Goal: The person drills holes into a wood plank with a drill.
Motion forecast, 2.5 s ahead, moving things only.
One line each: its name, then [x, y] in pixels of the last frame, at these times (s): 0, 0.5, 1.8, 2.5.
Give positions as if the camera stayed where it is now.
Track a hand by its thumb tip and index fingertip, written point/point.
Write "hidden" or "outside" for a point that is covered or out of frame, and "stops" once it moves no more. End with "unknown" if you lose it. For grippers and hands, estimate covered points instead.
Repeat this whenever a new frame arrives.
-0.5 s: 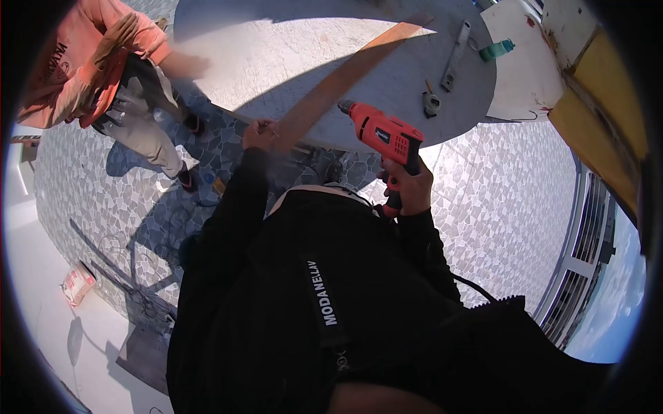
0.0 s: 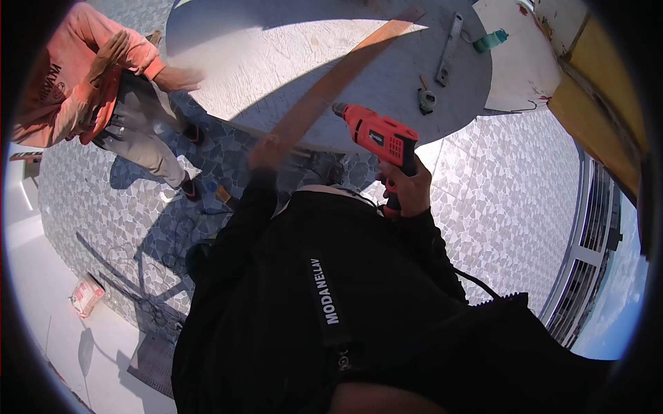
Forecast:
red and black power drill: [381, 139] [381, 137] [374, 132] [389, 88]
left hand: [275, 141]/[274, 139] [270, 139]/[259, 138] [273, 140]/[265, 140] [272, 138]/[268, 136]
right hand: [386, 165]/[390, 159] [386, 163]/[389, 159] [382, 156]/[386, 151] [394, 119]/[403, 84]

